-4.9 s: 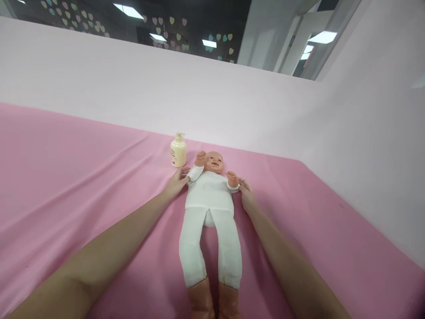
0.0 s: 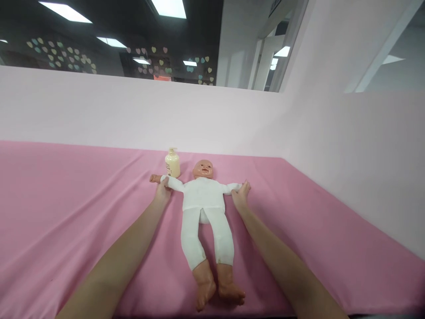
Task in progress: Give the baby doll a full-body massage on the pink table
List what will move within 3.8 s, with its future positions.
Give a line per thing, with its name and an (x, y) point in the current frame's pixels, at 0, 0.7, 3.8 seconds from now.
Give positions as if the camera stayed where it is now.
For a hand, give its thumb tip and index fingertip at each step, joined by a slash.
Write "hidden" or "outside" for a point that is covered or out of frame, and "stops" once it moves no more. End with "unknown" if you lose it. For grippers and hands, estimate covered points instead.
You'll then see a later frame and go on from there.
left hand: (169, 175)/(168, 176) (169, 174)/(167, 174) (191, 186)/(195, 182)
right hand: (232, 191)/(244, 178) (224, 247)/(215, 260) (222, 197)/(210, 208)

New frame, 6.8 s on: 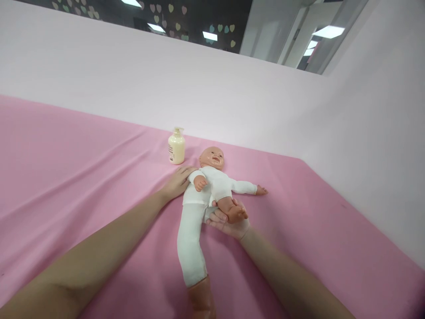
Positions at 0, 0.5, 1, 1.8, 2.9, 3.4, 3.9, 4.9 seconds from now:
left hand: (192, 177)/(198, 170) (193, 177)/(199, 171) (194, 177)/(199, 171) (194, 176)/(199, 171) (185, 167)/(184, 161) (193, 178)/(199, 171) unknown
right hand: (231, 197)/(216, 204) (232, 197)/(216, 206) (233, 198)/(216, 207) (232, 199)/(214, 208) (242, 246)/(212, 249) (232, 201)/(217, 213) (233, 203)/(215, 215) (228, 196)/(214, 211)

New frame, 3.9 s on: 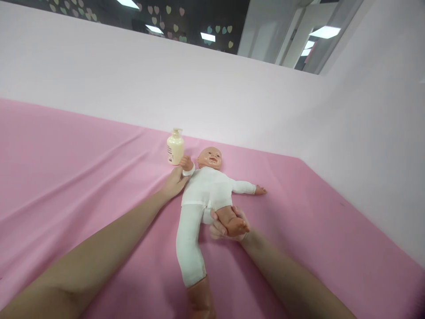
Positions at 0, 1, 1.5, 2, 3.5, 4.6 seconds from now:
right hand: (232, 203)/(214, 216) (226, 196)/(213, 212) (241, 235)/(220, 245) unknown

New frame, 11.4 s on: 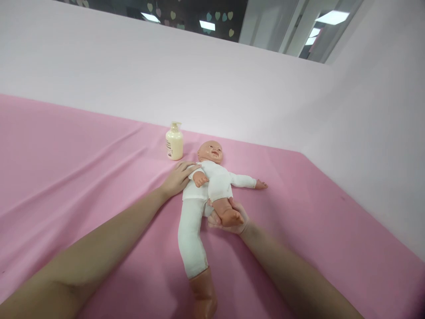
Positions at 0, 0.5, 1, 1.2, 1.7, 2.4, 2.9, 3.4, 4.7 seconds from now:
right hand: (226, 193)/(212, 209) (230, 196)/(215, 215) (229, 199)/(216, 220) (228, 202)/(213, 222) (228, 202)/(210, 222) (230, 203)/(209, 218) (230, 195)/(212, 208) (227, 193)/(213, 211) (228, 199)/(216, 215)

